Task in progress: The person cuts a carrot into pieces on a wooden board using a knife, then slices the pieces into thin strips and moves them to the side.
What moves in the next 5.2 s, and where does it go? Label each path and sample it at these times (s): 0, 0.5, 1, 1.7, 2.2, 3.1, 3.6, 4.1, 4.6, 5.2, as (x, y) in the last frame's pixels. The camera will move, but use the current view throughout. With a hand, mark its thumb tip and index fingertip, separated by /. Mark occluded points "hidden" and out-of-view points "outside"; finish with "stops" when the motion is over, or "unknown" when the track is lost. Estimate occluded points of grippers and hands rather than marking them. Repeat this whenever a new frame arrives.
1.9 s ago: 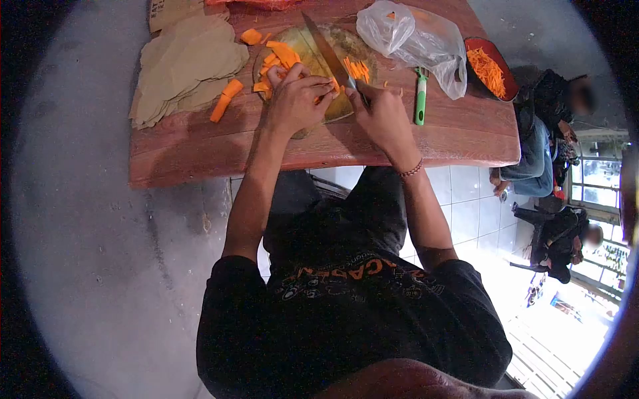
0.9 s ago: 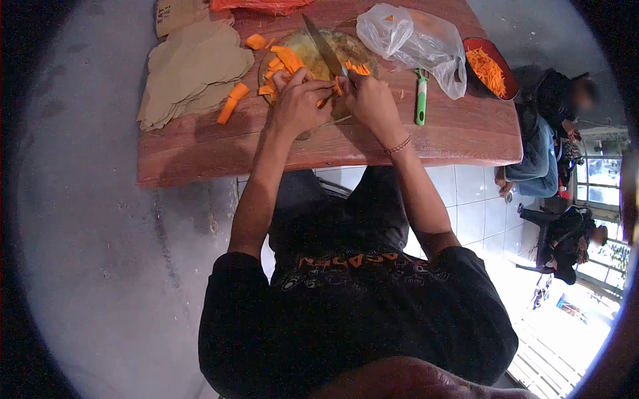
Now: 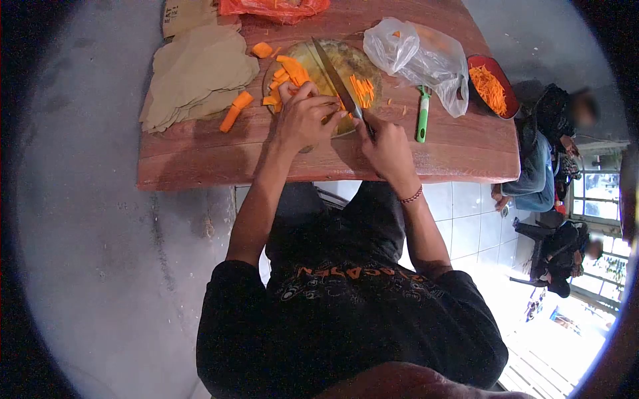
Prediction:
kitchen knife: (342, 89) (339, 92) (337, 77) (343, 89) (341, 92) (351, 68) (348, 86) (359, 87) (359, 86) (356, 94)
carrot slice: (341, 107) (339, 104) (341, 104) (342, 106) (341, 106) (347, 94) hidden hidden hidden hidden
carrot slice: hidden hidden hidden hidden hidden hidden (322, 114) (323, 111) (345, 97) (346, 99)
left hand: (344, 115)/(337, 110) (338, 114)/(336, 110) (337, 114)/(336, 111) (338, 112)/(335, 109) (339, 113)/(337, 109) (340, 113)/(339, 106) (318, 101)/(316, 87) (321, 117)/(317, 102) (344, 107)/(337, 92) (344, 107)/(337, 94)
right hand: (359, 124)/(362, 120) (351, 130)/(357, 119) (349, 101)/(358, 102) (359, 123)/(365, 120) (354, 129)/(361, 123) (362, 93)/(371, 105) (356, 108)/(360, 108) (371, 112)/(374, 113) (370, 112)/(373, 116) (366, 121)/(369, 123)

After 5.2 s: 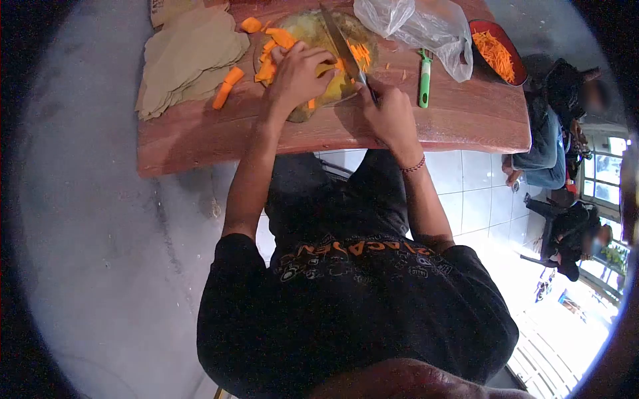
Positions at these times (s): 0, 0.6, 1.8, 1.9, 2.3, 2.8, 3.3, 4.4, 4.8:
kitchen knife: (348, 59) (344, 58) (341, 55) (342, 55) (331, 41) (331, 47) (329, 46) (330, 35) (333, 53)
right hand: (360, 86)/(365, 88) (360, 85)/(364, 88) (356, 78)/(361, 77) (355, 80)/(360, 79) (344, 65)/(353, 66) (351, 71)/(356, 72) (343, 73)/(352, 73) (338, 52)/(348, 54) (344, 75)/(351, 69)

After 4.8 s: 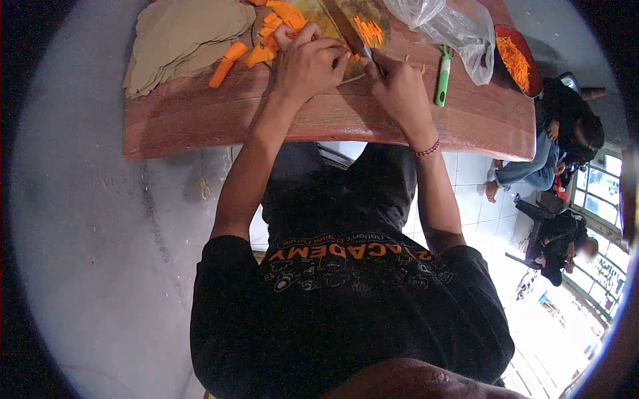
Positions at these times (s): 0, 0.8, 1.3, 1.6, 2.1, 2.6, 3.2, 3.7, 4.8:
kitchen knife: (353, 37) (343, 32) (366, 27) (372, 36) (371, 36) (364, 43) (366, 45) (365, 45) (353, 46)
carrot slice: (323, 90) (323, 90) (323, 90) (329, 84) (356, 45) (345, 50) (340, 48) (339, 47) (345, 54)
left hand: (348, 56)/(343, 52) (328, 34)/(327, 28) (315, 91)/(313, 71) (321, 90)/(318, 72) (345, 48)/(341, 35) (344, 50)/(338, 28) (332, 55)/(328, 43) (341, 61)/(331, 46) (345, 62)/(339, 49)
right hand: (364, 63)/(371, 57) (357, 54)/(366, 55) (378, 51)/(383, 55) (381, 57)/(385, 57) (381, 59)/(388, 57) (376, 65)/(379, 68) (378, 69)/(380, 71) (378, 68)/(379, 75) (366, 76)/(371, 79)

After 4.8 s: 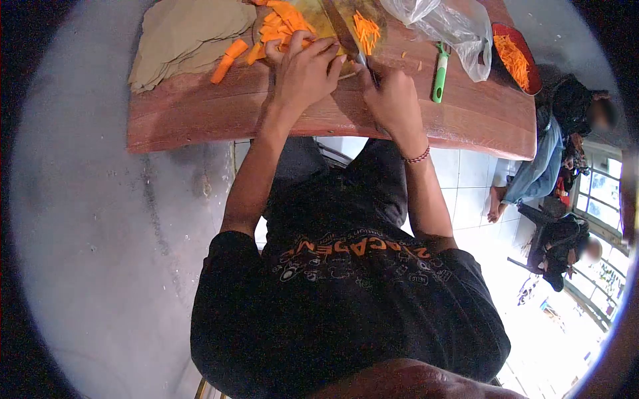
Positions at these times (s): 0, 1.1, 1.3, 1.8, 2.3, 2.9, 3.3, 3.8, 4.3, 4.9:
kitchen knife: (348, 42) (341, 35) (339, 30) (338, 27) (369, 24) (364, 35) (349, 28) (345, 24) (344, 38) (335, 23)
carrot slice: hidden hidden hidden hidden (320, 57) (339, 40) (339, 41) (336, 40) stops
left hand: (341, 58)/(335, 46) (336, 63)/(334, 51) (337, 69)/(336, 53) (323, 55)/(319, 42) (324, 60)/(311, 50) (335, 43)/(325, 38) (336, 56)/(331, 45) (333, 59)/(333, 44) (333, 60)/(333, 48) (328, 65)/(329, 54)
right hand: (361, 70)/(367, 74) (350, 64)/(359, 62) (343, 58)/(353, 58) (350, 48)/(359, 55) (376, 44)/(385, 50) (368, 58)/(376, 56) (358, 48)/(367, 59) (350, 43)/(358, 50) (355, 60)/(362, 63) (342, 44)/(350, 47)

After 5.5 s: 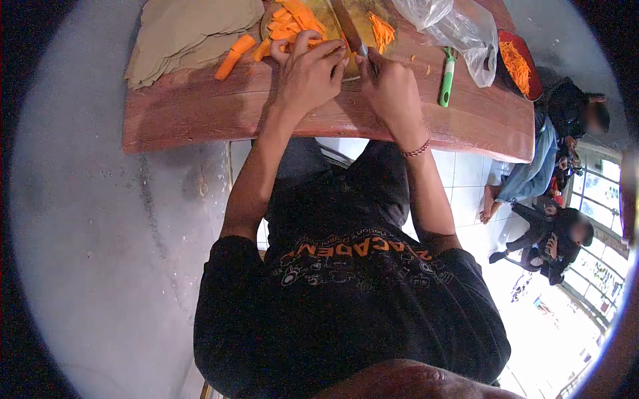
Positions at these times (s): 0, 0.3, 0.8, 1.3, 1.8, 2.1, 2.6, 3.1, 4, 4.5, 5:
kitchen knife: (352, 35) (347, 19) (350, 31) (358, 13) (372, 22) (377, 26) (376, 31) (380, 33) (368, 39) (363, 29) (357, 24)
carrot slice: (346, 45) (343, 41) (348, 48) (359, 31) hidden hidden hidden hidden hidden hidden hidden
left hand: (342, 63)/(342, 53) (335, 69)/(339, 54) (340, 65)/(342, 52) (340, 66)/(341, 53) (317, 46)/(314, 31) (327, 38)/(326, 30) (326, 33)/(330, 29) (357, 28)/(349, 25) (350, 42)/(345, 38) stops
right hand: (360, 62)/(369, 68) (351, 41)/(362, 48) (361, 60)/(368, 62) (359, 32)/(370, 41) (375, 43)/(386, 56) (383, 50)/(389, 61) (384, 56)/(388, 67) (387, 57)/(390, 66) (379, 65)/(384, 73) (377, 51)/(386, 63) (367, 50)/(377, 58)

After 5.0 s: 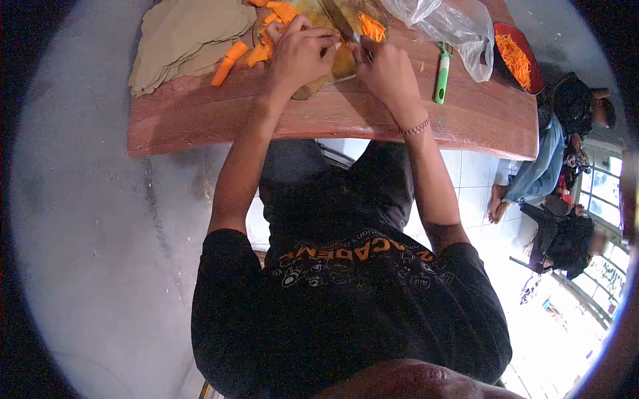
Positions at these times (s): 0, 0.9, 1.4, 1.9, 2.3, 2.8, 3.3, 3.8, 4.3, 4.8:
kitchen knife: (343, 25) (349, 34) (348, 11) (355, 23) (361, 24) (367, 29) (364, 35) (355, 36) (364, 40) (353, 37)
left hand: (336, 45)/(333, 42) (338, 47)/(335, 41) (339, 47)/(337, 40) (314, 31)/(313, 20) (313, 37)/(306, 22) (301, 8)/outside (347, 57)/(346, 43) (345, 58)/(336, 44) (341, 60)/(342, 45) (350, 60)/(338, 36)
right hand: (354, 50)/(366, 58) (360, 57)/(375, 69) (355, 32)/(367, 40) (362, 46)/(372, 55) (371, 48)/(379, 58) (376, 51)/(382, 60) (372, 57)/(377, 60) (363, 59)/(371, 68) (372, 62)/(380, 63) (363, 61)/(371, 61)

